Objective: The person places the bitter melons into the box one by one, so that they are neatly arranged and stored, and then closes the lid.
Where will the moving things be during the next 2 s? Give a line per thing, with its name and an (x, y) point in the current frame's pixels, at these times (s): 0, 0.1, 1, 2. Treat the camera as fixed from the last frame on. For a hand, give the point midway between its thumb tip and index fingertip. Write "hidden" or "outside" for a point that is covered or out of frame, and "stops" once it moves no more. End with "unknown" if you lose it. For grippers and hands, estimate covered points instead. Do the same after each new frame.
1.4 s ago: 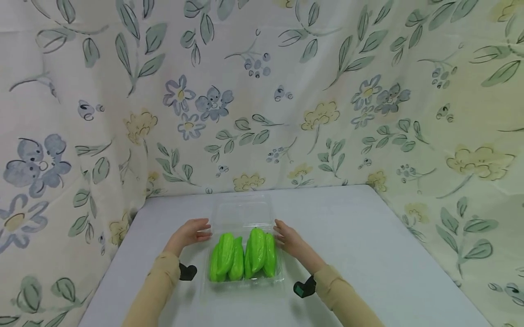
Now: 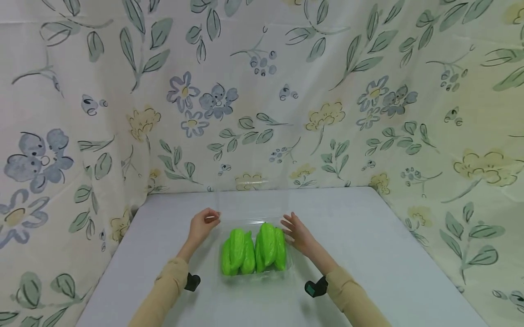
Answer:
clear plastic clamshell box with hinged lid: (254, 234) (256, 236) (258, 249) (258, 249)
left hand: (217, 221) (218, 223) (221, 234) (220, 276)
right hand: (287, 216) (289, 217) (297, 262) (293, 277)

